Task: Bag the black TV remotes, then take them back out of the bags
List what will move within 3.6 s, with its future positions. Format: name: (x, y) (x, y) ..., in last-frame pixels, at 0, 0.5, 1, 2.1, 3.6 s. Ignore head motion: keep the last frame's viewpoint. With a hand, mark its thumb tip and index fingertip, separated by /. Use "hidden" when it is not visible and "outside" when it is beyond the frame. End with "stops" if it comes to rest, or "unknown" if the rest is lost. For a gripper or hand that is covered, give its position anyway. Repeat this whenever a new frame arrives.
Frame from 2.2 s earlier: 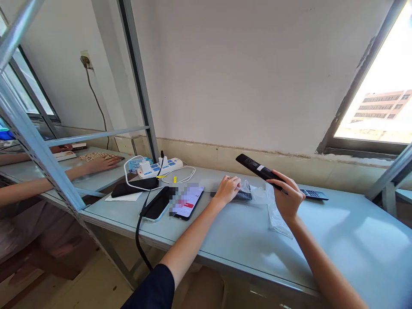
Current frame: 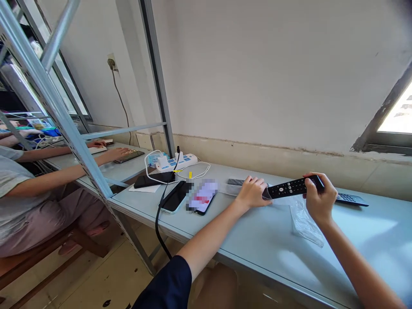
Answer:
black TV remote: (294, 187) (273, 187) (265, 184) (263, 184) (244, 195)
clear plastic bag: (245, 189) (239, 186) (241, 182) (267, 185) (253, 196)
left hand: (270, 201)/(264, 193) (268, 194)/(264, 186) (267, 191)/(263, 178) (269, 192)/(267, 179) (274, 210)/(274, 199)
right hand: (307, 178)/(302, 179) (279, 184)/(275, 180) (274, 183)/(267, 177) (283, 181)/(273, 181) (270, 198)/(275, 203)

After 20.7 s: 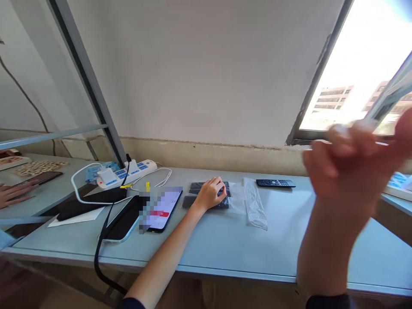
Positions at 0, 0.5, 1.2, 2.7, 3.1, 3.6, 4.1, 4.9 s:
black TV remote: (276, 183) (276, 183) (276, 183) (276, 183) (278, 188) (285, 196) (279, 195) (270, 194)
clear plastic bag: (255, 203) (255, 203) (255, 203) (255, 203) (255, 203) (238, 181) (226, 189) (222, 190)
left hand: (222, 188)/(223, 191) (225, 192)/(227, 196) (231, 196)/(232, 200) (240, 204)/(238, 203) (250, 221)/(250, 222) (208, 170)/(209, 175) (215, 181)/(217, 180) (225, 191)/(229, 191)

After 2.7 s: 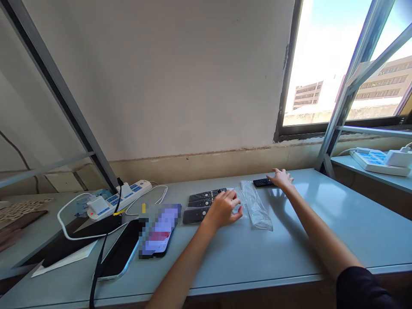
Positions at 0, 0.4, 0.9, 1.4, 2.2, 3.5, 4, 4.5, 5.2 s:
black TV remote: (269, 182) (273, 185) (281, 191) (275, 192) (266, 193) (264, 192) (264, 188) (262, 195) (254, 192)
clear plastic bag: (256, 206) (256, 206) (234, 185) (225, 195) (221, 197) stops
left hand: (241, 208)/(239, 208) (254, 224)/(255, 225) (203, 180)/(205, 184) (212, 189)/(214, 187) (224, 198)/(227, 197) (223, 194)/(223, 193) (223, 196)/(219, 205) (220, 198)/(223, 197) (214, 200)/(217, 203)
right hand: (267, 174)/(269, 171) (269, 182)/(275, 183) (271, 184)/(282, 189) unknown

